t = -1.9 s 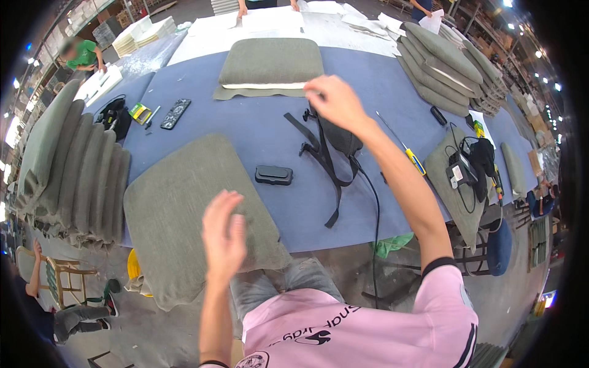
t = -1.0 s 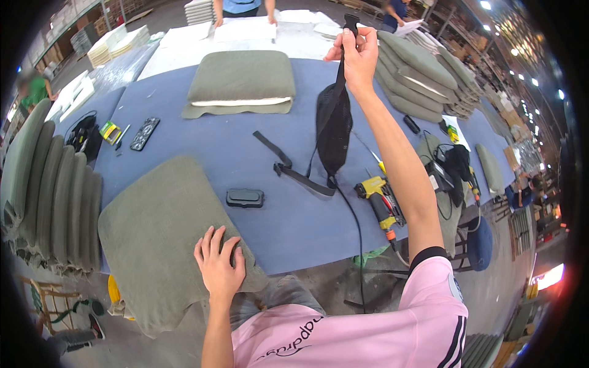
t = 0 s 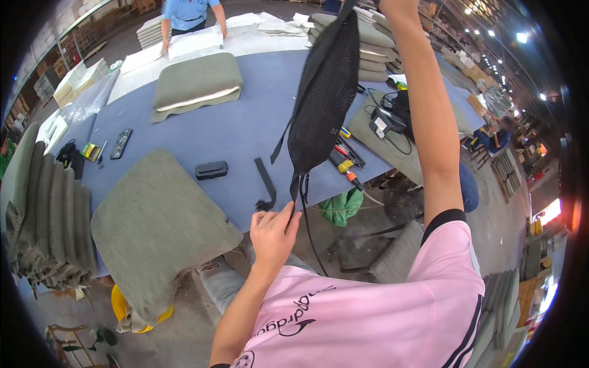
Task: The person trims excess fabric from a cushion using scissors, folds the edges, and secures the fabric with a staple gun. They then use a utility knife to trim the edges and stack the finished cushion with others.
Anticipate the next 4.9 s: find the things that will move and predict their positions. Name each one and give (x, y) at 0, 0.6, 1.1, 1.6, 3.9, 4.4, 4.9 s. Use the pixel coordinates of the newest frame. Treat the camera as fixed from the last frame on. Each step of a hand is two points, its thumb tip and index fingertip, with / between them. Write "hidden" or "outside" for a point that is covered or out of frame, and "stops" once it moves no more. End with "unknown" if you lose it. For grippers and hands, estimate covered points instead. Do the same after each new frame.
black mesh waist bag: (324, 97) (435, 111) (450, 143) (441, 156) (456, 270) (450, 270) (451, 273)
left hand: (296, 215)/(294, 202) (288, 245)/(288, 233) (277, 243)/(281, 235) (272, 230)/(269, 218) (223, 354)/(227, 356) (231, 357)/(233, 358) (237, 367)/(238, 367)
right hand: outside (494, 2)/(498, 10) (516, 37)/(521, 50) (501, 39)/(506, 51) unknown

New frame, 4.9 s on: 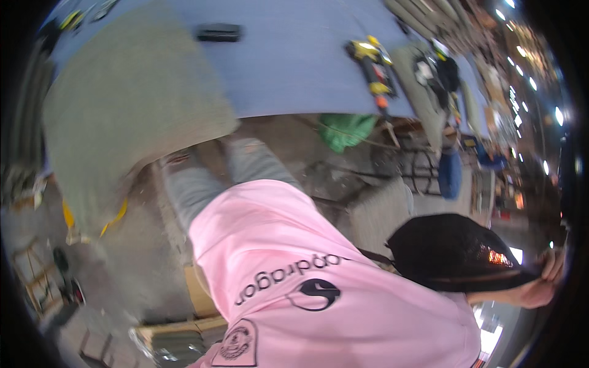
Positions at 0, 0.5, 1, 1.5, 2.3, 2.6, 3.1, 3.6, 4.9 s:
black mesh waist bag: (451, 250) (396, 189) hidden hidden hidden hidden hidden hidden hidden
left hand: (190, 298)/(192, 297) (209, 319)/(210, 317) (216, 304)/(215, 299) (169, 253)/(172, 244) (170, 205)/(178, 199) (230, 175)/(228, 179) (221, 198)/(238, 204) (252, 209)/(242, 209) (241, 217)/(235, 210)

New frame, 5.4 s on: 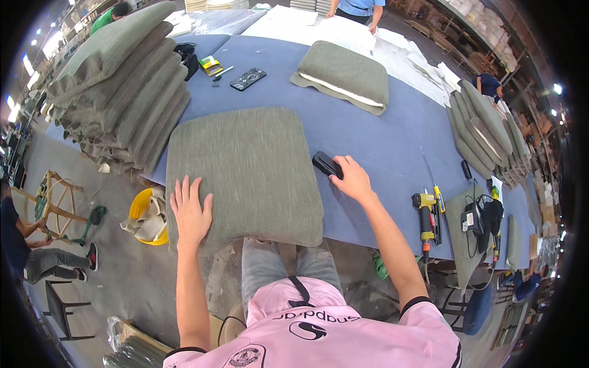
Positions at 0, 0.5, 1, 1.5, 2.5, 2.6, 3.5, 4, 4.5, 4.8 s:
olive-green fabric-covered seat cushion: (247, 175) (247, 175) (241, 176) (243, 178) (247, 173) (249, 174) (274, 132) (274, 114) (283, 122) (274, 130)
small black rectangular case: (327, 165) (358, 131) (395, 134) (321, 112) (208, 102) stops
left hand: (210, 198)/(201, 180) (198, 201)/(185, 181) (184, 201)/(162, 187) (187, 202)/(163, 189) (171, 196)/(163, 185) (172, 195)/(163, 183) (133, 144)/(127, 132) (142, 105)/(131, 101) (148, 107)/(156, 94) (142, 111)/(140, 95)
right hand: (333, 176)/(338, 160) (359, 141)/(365, 134) (392, 141)/(400, 138) (322, 122)/(326, 112) (301, 203)/(307, 185) (302, 204)/(309, 185) (387, 132)/(400, 118) (401, 83)/(394, 74) (404, 104)/(405, 89) (404, 126)/(411, 108)

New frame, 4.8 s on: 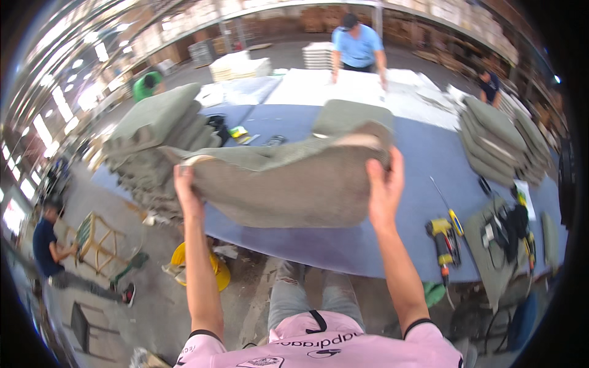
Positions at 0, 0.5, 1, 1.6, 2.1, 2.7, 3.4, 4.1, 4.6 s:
olive-green fabric-covered seat cushion: (283, 184) (269, 197) (292, 262) (311, 217) (305, 223) stops
red-and-white-handled scissors: (449, 240) (449, 240) (449, 240) (449, 240) (459, 237) (282, 279) (272, 275) (274, 273) (291, 286)
left hand: (186, 172)/(183, 160) (264, 303)/(256, 284) (218, 299)/(229, 299) (238, 246)/(231, 237) (261, 268)/(272, 270) (272, 274)/(271, 282) (272, 275)/(271, 282) (273, 275)/(272, 283) (266, 279)/(255, 274)
right hand: (370, 160)/(381, 143) (218, 115)/(218, 117) (377, 225)/(384, 207) (446, 236)/(453, 230) (465, 237)/(469, 237) (304, 288)/(315, 272) (297, 284)/(313, 272) (295, 281)/(309, 270) (304, 299)/(322, 297)

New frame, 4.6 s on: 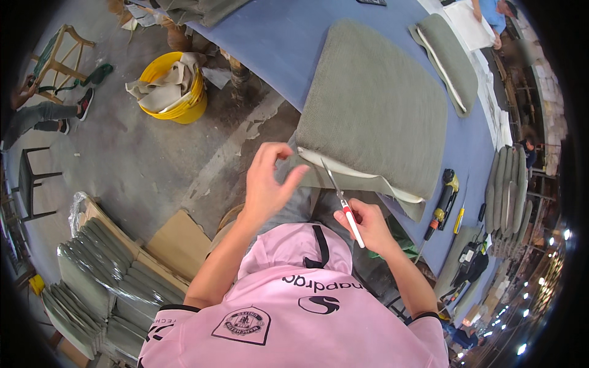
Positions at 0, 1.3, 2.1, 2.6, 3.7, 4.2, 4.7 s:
olive-green fabric-covered seat cushion: (373, 109) (373, 109) (373, 109) (373, 109) (373, 109) (373, 109) (364, 120)
red-and-white-handled scissors: (343, 202) (325, 199) (324, 212) (320, 231) (295, 196) (326, 227) (387, 236)
left hand: (301, 166)/(288, 151) (287, 155)/(284, 153) (279, 164)/(277, 165) (278, 160)/(268, 172) (278, 177)/(265, 186) (203, 120)/(207, 128) (257, 160)/(259, 157)
right hand: (334, 216)/(351, 221) (305, 206)/(310, 226) (302, 221)/(307, 234) (309, 232)/(296, 256) (281, 200)/(269, 221) (307, 232)/(318, 235) (354, 241)/(351, 251)

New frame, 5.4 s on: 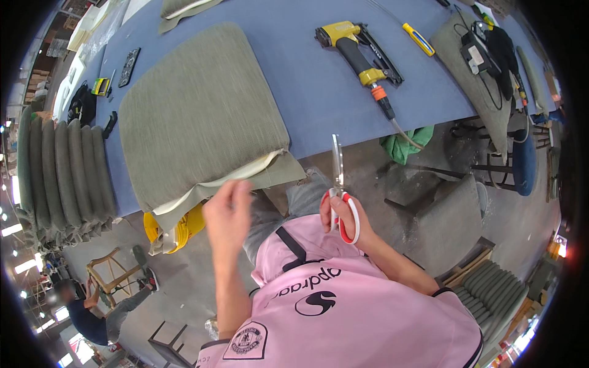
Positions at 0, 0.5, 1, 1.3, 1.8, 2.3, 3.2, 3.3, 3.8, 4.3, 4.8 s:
olive-green fabric-covered seat cushion: (202, 115) (202, 115) (202, 115) (202, 115) (202, 115) (202, 115) (202, 115) (202, 115) (202, 115) (202, 115) (210, 137)
red-and-white-handled scissors: (339, 187) (295, 233) (279, 209) (281, 208) (283, 205) (281, 193) (300, 197) (304, 203) (331, 205) (321, 201) (323, 195)
left hand: (242, 184)/(246, 190) (274, 174)/(263, 189) (271, 175)/(262, 191) (274, 178)/(259, 192) (276, 178)/(261, 192) (276, 178)/(266, 194) (276, 188)/(264, 200) (271, 200)/(258, 211) (203, 258)/(204, 263) (225, 225)/(231, 218) (260, 183)/(277, 178)
right hand: (333, 199)/(324, 214) (287, 225)/(277, 259) (268, 218)/(259, 237) (273, 222)/(272, 241) (274, 218)/(272, 237) (273, 205)/(269, 221) (292, 208)/(299, 219) (298, 214)/(307, 224) (329, 221)/(346, 206) (329, 222)/(332, 203) (330, 218)/(337, 198)

